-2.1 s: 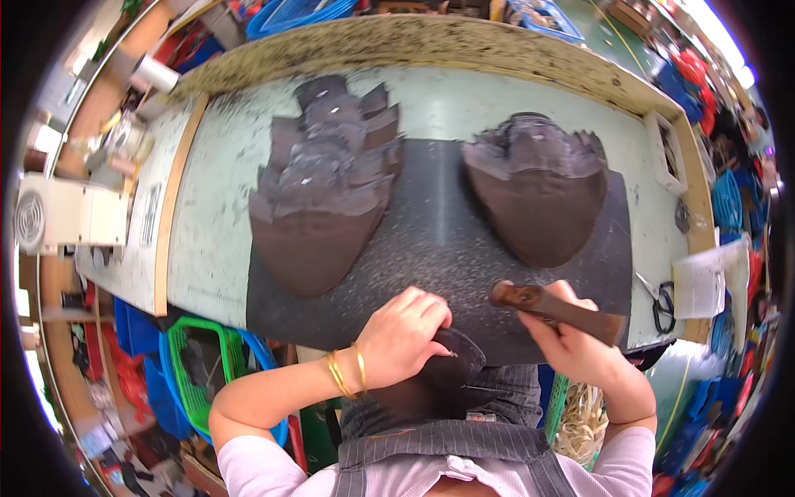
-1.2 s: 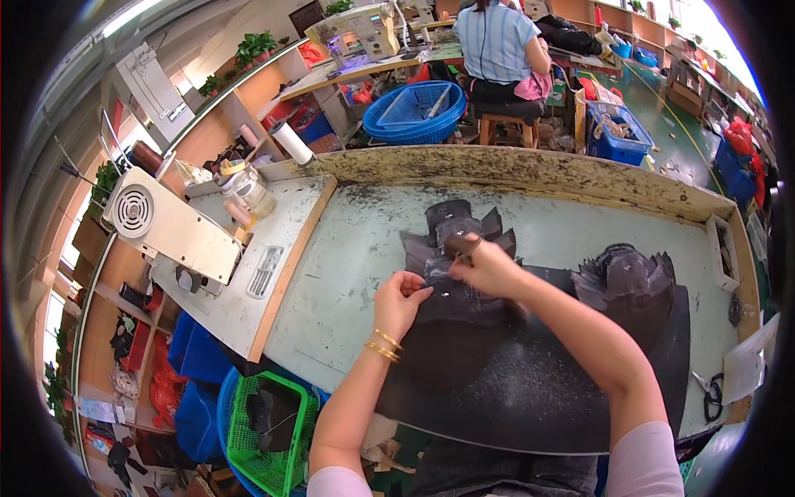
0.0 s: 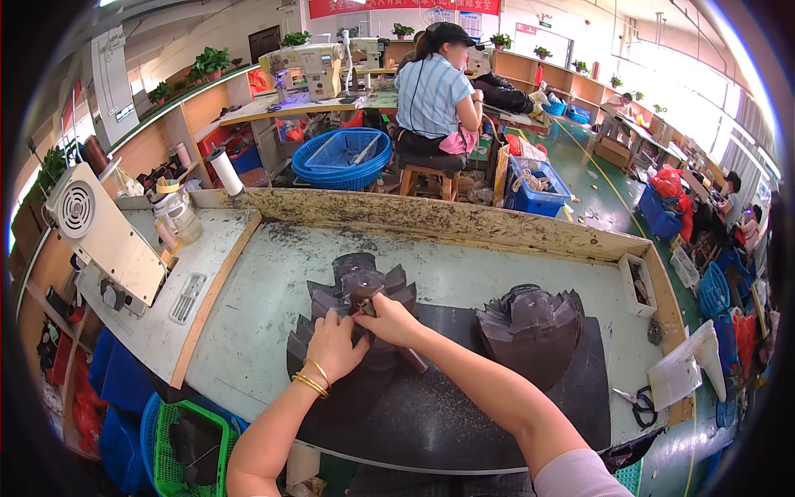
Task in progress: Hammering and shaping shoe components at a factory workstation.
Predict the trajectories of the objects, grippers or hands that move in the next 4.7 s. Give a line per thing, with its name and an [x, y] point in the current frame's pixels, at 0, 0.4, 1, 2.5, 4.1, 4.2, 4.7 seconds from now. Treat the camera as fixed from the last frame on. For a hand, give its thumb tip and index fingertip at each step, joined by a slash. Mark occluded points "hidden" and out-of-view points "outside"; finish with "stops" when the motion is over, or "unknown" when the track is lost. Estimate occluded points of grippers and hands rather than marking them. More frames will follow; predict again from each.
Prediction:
rusty cobbler's hammer: [370, 311] [386, 306] [350, 326] [535, 445] [511, 439] stops
dark brown leather shoe upper: [354, 376] [356, 371] [344, 377] [476, 477] [461, 467] stops
left hand: [366, 337]/[346, 334] [363, 342]/[353, 338] [315, 348]/[307, 358] [469, 449]/[480, 443] [458, 439]/[464, 430] [460, 436]/[464, 427] [453, 444]/[463, 435]
right hand: [357, 317]/[367, 301] [367, 320]/[377, 311] [357, 338]/[367, 328] [510, 459]/[532, 440] [504, 443]/[500, 429] [501, 446]/[498, 433] [500, 444]/[486, 424]

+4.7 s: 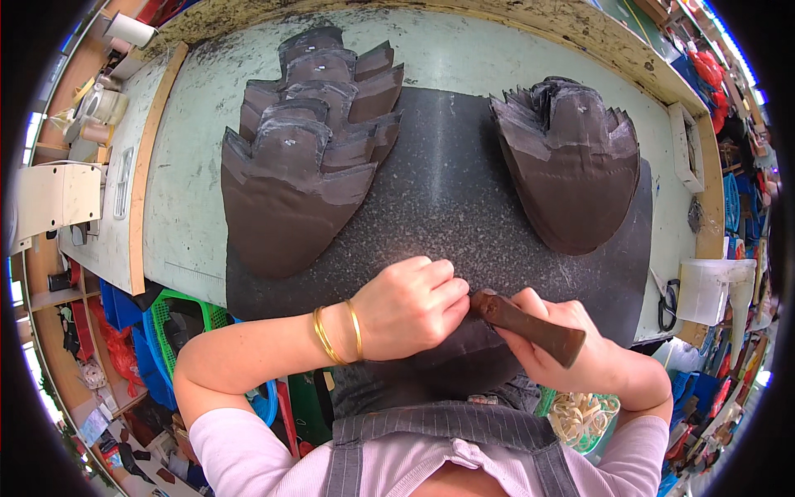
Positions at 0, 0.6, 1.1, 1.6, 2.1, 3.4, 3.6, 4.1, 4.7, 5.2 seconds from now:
rusty cobbler's hammer: [525, 324] [540, 307] [531, 309] [521, 313] [504, 329] [509, 355] [470, 352] [468, 362] [546, 332] [517, 324]
dark brown leather shoe upper: [453, 358] [466, 350] [455, 353] [454, 354] [451, 361] [431, 360] [415, 357] [401, 356] [428, 354] [428, 355]
left hand: [446, 319]/[460, 306] [442, 319]/[451, 310] [432, 323]/[440, 310] [418, 331]/[430, 315] [409, 338]/[418, 326] [455, 306]/[458, 303] [445, 307]/[447, 303] [425, 310]/[438, 306] [431, 316]/[448, 306] [431, 317]/[440, 304]
right hand: [512, 334]/[495, 301] [514, 328]/[498, 297] [505, 327]/[490, 296] [491, 335]/[470, 305] [476, 344]/[447, 313] [488, 367]/[484, 348] [479, 361]/[488, 342] [475, 368]/[483, 346] [515, 349]/[505, 315] [496, 341]/[483, 310]

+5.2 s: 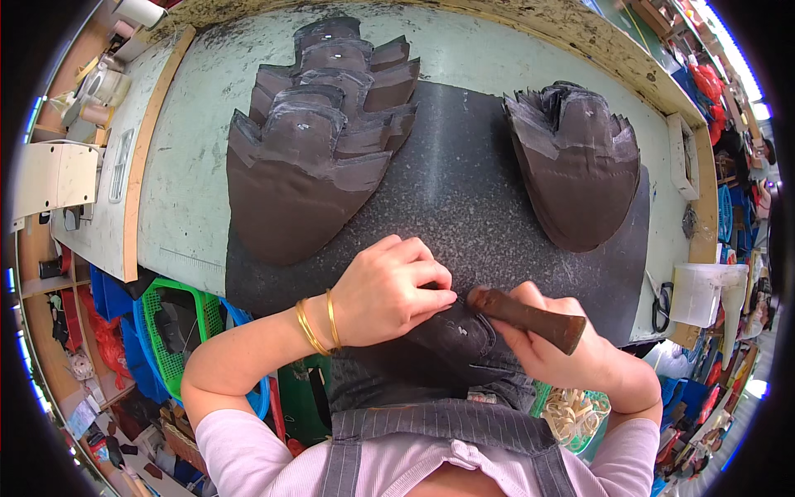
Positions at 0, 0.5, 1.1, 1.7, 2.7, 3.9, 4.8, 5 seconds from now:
rusty cobbler's hammer: [525, 317] [530, 322] [520, 323] [507, 311] [617, 298] [629, 295] [532, 212] [362, 104]
dark brown leather shoe upper: [432, 348] [439, 357] [448, 357] [456, 356] [572, 173] [594, 183] stops
left hand: [438, 309]/[448, 296] [434, 316]/[445, 302] [434, 319]/[444, 303] [430, 331]/[433, 310] [559, 121]/[546, 66] [294, 58]/[283, 57] [323, 162]/[296, 133] [327, 162]/[297, 134]
right hand: [504, 334]/[492, 302] [501, 338]/[479, 303] [499, 333]/[494, 308] [490, 329]/[464, 285] [610, 300]/[596, 289] [617, 295]/[610, 293] [505, 239]/[504, 204] [349, 135]/[369, 104]

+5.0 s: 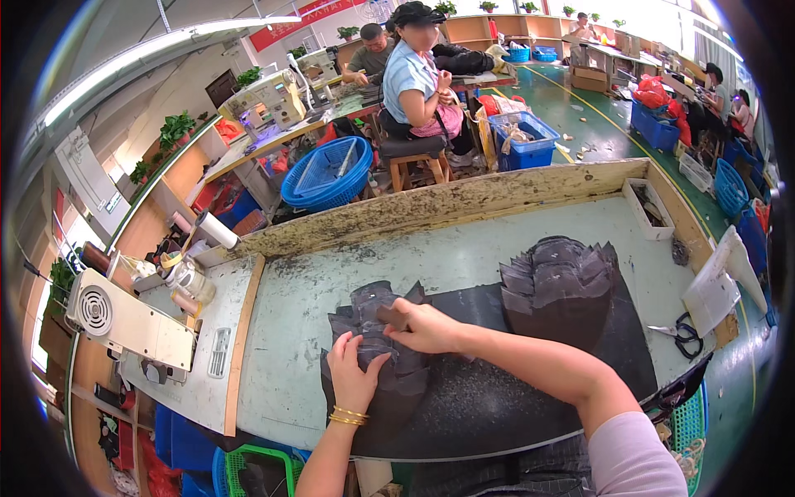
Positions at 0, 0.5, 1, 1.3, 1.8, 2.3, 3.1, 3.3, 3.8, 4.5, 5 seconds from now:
rusty cobbler's hammer: [394, 318] [410, 299] [380, 321] [414, 339] [565, 397] [550, 437] [556, 400] [550, 402] [560, 393] [554, 392] [538, 405]
dark brown leather shoe upper: [385, 391] [364, 381] [375, 396] [418, 441] [518, 445] [505, 438] stops
left hand: [382, 356]/[359, 342] [370, 354]/[350, 333] [368, 384]/[363, 375] [385, 437]/[377, 434] [509, 423]/[513, 409] [504, 408]/[504, 402] [488, 421]/[499, 409] [491, 420]/[500, 409] [491, 419]/[496, 411] [487, 421]/[493, 411] [484, 424]/[488, 413]
right hand: [391, 338]/[398, 317] [400, 321]/[393, 312] [380, 334]/[374, 321] [405, 377]/[388, 354] [546, 414]/[562, 393] [547, 453]/[547, 425] [546, 414]/[536, 398] [539, 414]/[527, 398] [543, 416]/[526, 396] [535, 409]/[521, 391] [529, 417]/[511, 402]

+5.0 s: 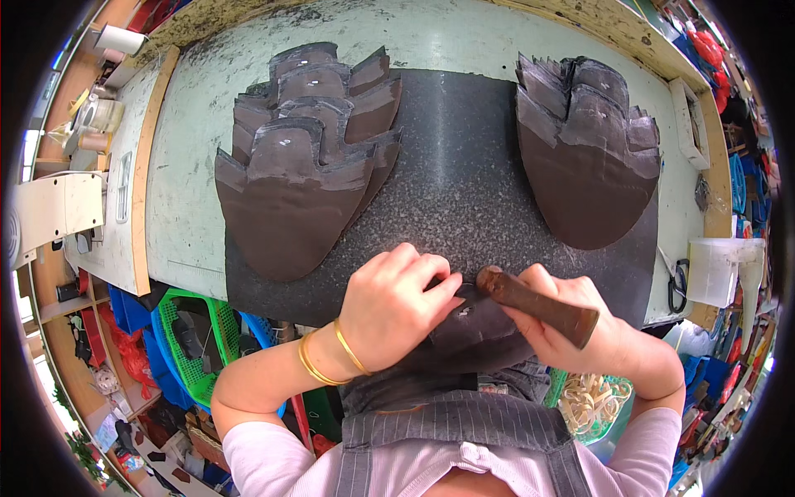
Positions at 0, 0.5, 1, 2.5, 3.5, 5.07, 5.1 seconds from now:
rusty cobbler's hammer: [537, 304] [522, 305] [513, 304] [526, 311] [523, 313] [641, 126] [602, 107]
dark brown leather shoe upper: [475, 335] [468, 340] [469, 340] [439, 343] [450, 346] [583, 164] [574, 165]
left hand: [449, 299]/[459, 286] [435, 315]/[446, 296] [426, 322]/[431, 308] [443, 306]/[448, 290] [441, 305]/[445, 295] [368, 127]/[356, 104] [309, 135]/[294, 117]
right hand: [517, 315]/[500, 284] [503, 317]/[503, 299] [493, 324]/[477, 299] [504, 331]/[487, 300] [498, 327]/[489, 304] [615, 134]/[608, 107] [567, 121]/[556, 91]

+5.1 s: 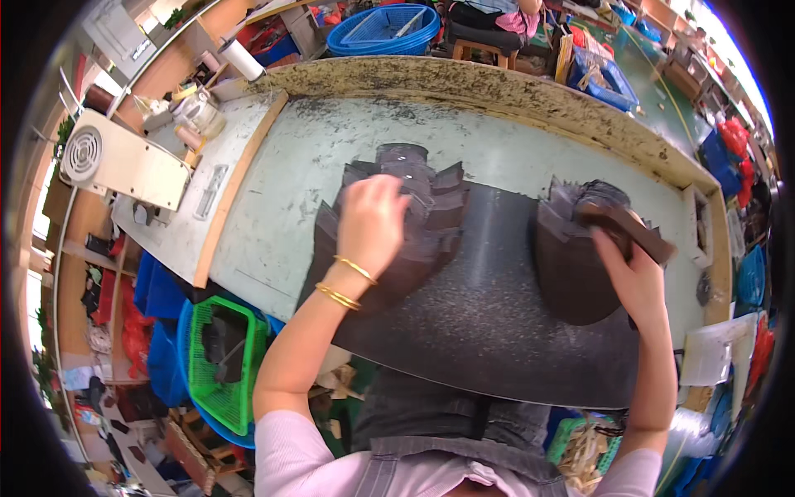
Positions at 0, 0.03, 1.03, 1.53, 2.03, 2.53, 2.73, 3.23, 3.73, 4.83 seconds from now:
rusty cobbler's hammer: [621, 226] [591, 216] [416, 169] [420, 165] [541, 335] [530, 381] [528, 385] [540, 357] [545, 354] [530, 359]
dark brown leather shoe upper: [388, 263] [388, 263] [374, 258] [366, 318] [480, 408] [476, 381] [474, 380] [475, 384] [477, 383] [486, 391]
left hand: [438, 217]/[433, 198] [394, 212]/[386, 196] [375, 202]/[370, 199] [324, 281]/[327, 259] [485, 372]/[494, 360] [486, 343]/[489, 334] [478, 343]/[483, 337] [465, 348]/[476, 340] [465, 350]/[477, 343] [460, 362]/[469, 346]
right hand: [601, 234]/[599, 215] [567, 226]/[563, 206] [412, 184]/[408, 169] [415, 188]/[420, 177] [505, 377]/[515, 333] [513, 396]/[507, 370] [513, 395]/[508, 372] [518, 367]/[514, 343] [516, 365]/[511, 342] [507, 367]/[501, 346]

